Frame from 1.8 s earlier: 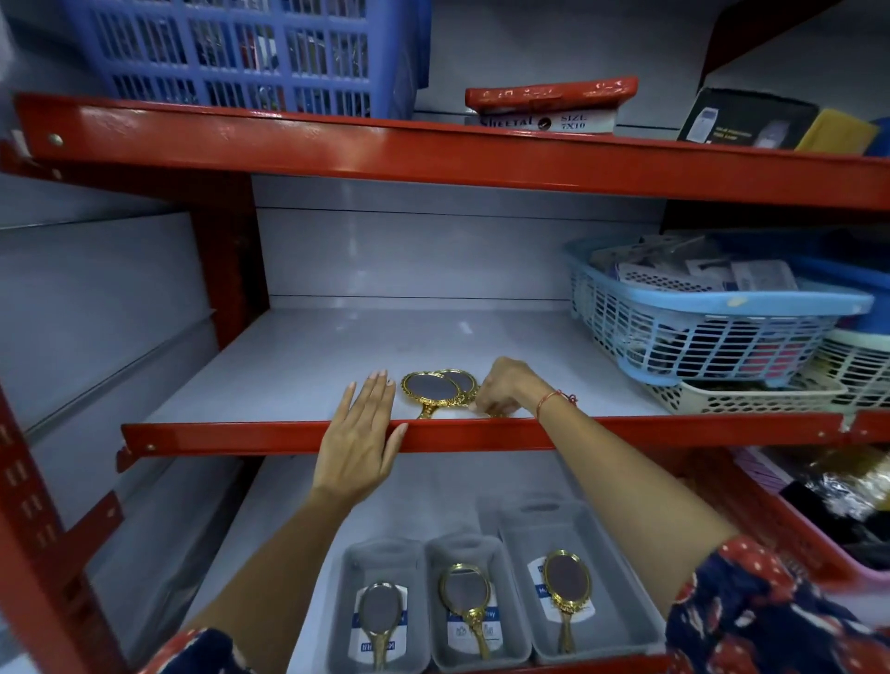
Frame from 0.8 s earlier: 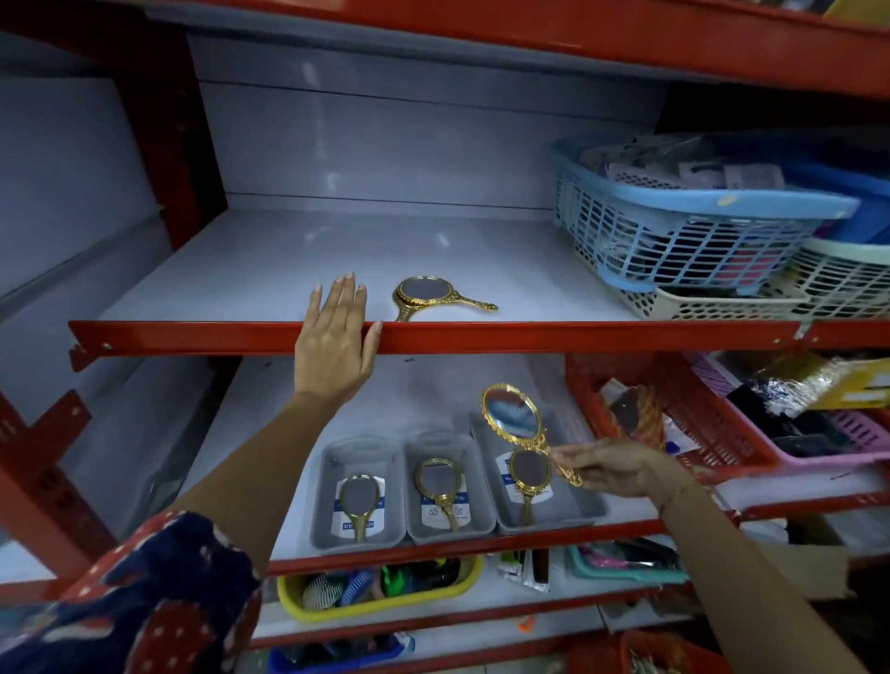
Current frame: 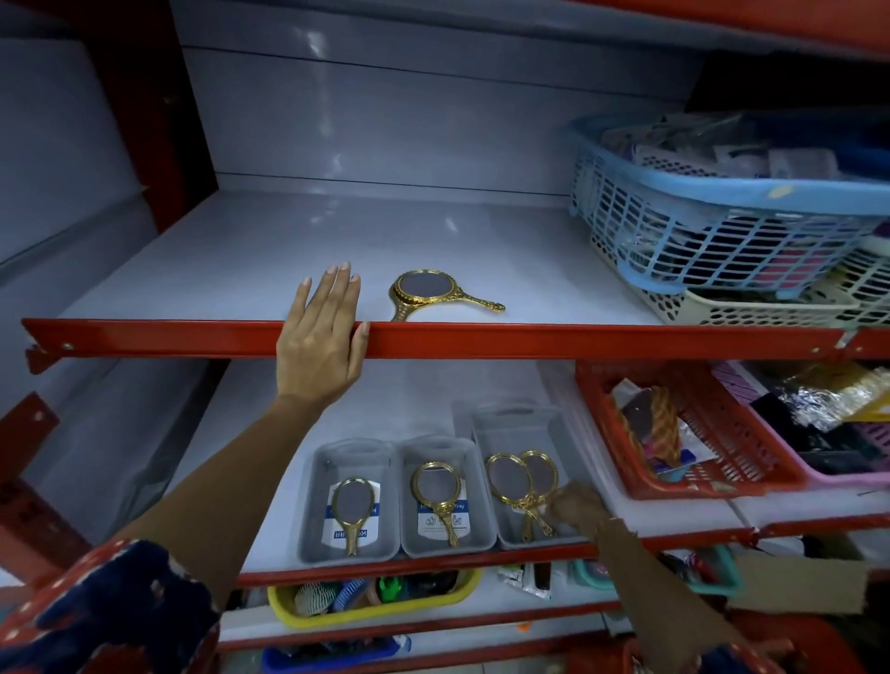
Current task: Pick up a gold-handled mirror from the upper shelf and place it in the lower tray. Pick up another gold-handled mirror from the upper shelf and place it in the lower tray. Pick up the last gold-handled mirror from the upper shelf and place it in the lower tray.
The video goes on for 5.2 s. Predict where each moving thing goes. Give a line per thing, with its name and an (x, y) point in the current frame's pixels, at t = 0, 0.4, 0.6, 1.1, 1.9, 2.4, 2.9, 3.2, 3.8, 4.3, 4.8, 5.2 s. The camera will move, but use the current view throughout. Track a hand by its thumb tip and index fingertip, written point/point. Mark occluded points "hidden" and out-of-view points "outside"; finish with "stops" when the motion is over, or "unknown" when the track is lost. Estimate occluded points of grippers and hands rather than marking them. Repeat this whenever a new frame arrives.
round gold hand mirror: (434, 286) (434, 286) (434, 286) (431, 282) (440, 452) (433, 489) stops
small gold hand mirror: (403, 306) (403, 306) (403, 306) (403, 306) (403, 306) (403, 306) (403, 306) (403, 306) (390, 289) (407, 294) (400, 332) (360, 483)
left hand: (359, 314)/(345, 271) (357, 315)/(342, 275) (359, 316)/(342, 277) (358, 313)/(342, 272) (360, 318)/(342, 282) (360, 312)/(345, 273) (360, 318)/(343, 279) (357, 320)/(341, 284) (357, 320)/(341, 286) (363, 330)/(349, 299) (350, 429)/(339, 380) (332, 482)/(336, 469)
right hand: (546, 507)/(552, 518) (493, 372)/(489, 365) (489, 287)/(479, 288) (467, 305)/(474, 301) (479, 499)/(478, 490) (456, 519)/(460, 521) (446, 426)/(436, 420) (452, 301)/(439, 299) (411, 301)/(422, 288) (441, 321)/(437, 324) (441, 372)/(436, 355) (394, 512)/(390, 500)

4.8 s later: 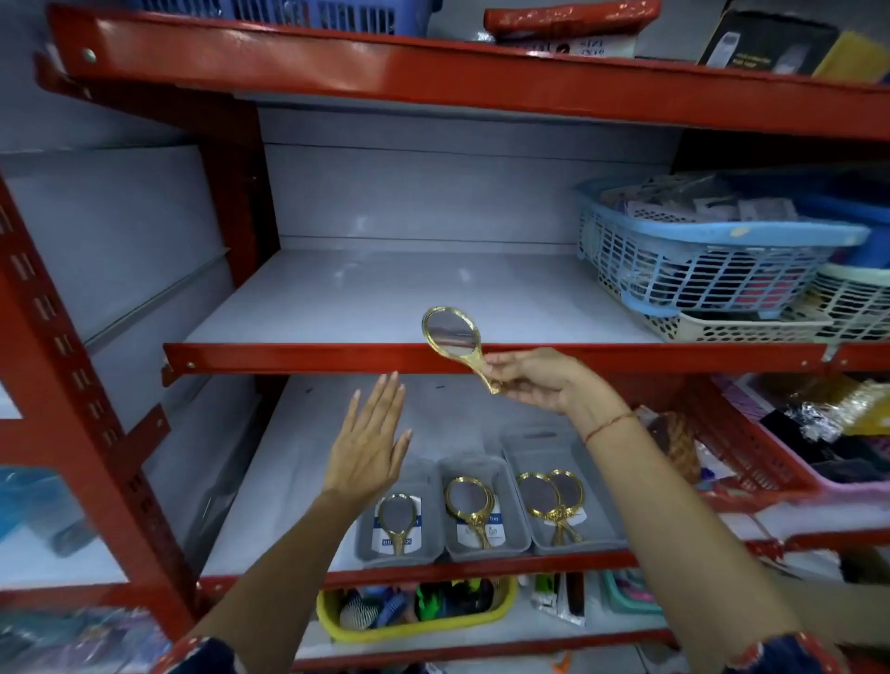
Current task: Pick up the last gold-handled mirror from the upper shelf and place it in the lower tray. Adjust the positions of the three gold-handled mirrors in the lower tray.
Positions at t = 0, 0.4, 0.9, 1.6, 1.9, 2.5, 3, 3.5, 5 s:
oval gold hand mirror: (544, 500) (544, 500) (544, 500) (544, 500) (544, 500) (544, 500) (544, 500) (544, 500) (562, 483)
small gold hand mirror: (456, 338) (415, 477) (397, 508) (397, 515) stops
left hand: (410, 425)/(396, 389) (389, 479)/(388, 475) (369, 479)/(383, 505) (367, 482)/(377, 514) (369, 482)/(378, 514) (452, 481)/(478, 515) (453, 477)/(468, 506) (469, 474)/(482, 509) (525, 464)/(536, 482)
right hand: (482, 376)/(479, 362) (442, 506)/(437, 497) (410, 514)/(410, 525) (404, 525)/(399, 533) (412, 520)/(404, 527) (493, 516)/(491, 521) (493, 515)/(487, 524) (505, 493)/(501, 501) (584, 488)/(582, 487)

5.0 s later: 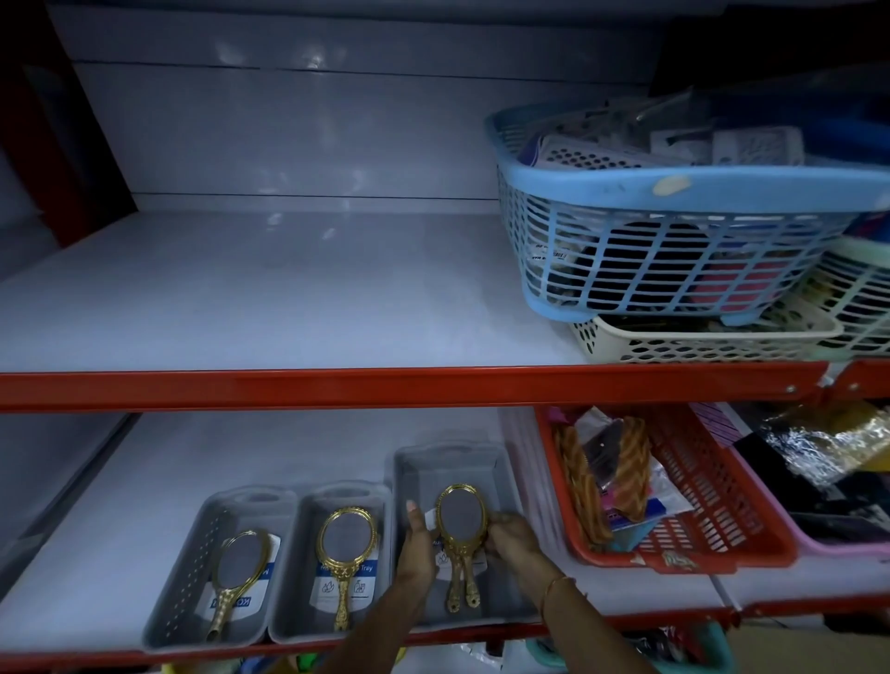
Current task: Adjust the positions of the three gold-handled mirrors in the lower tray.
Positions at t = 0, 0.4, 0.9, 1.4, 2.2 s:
left hand: (408, 503)/(433, 517) (422, 525)/(440, 545) (434, 519)/(448, 539) (417, 524)/(441, 562) (427, 539)/(445, 563)
right hand: (487, 532)/(478, 536) (481, 559)/(473, 563) (486, 565)/(481, 567) (477, 576)/(477, 574) (475, 549)/(467, 566)

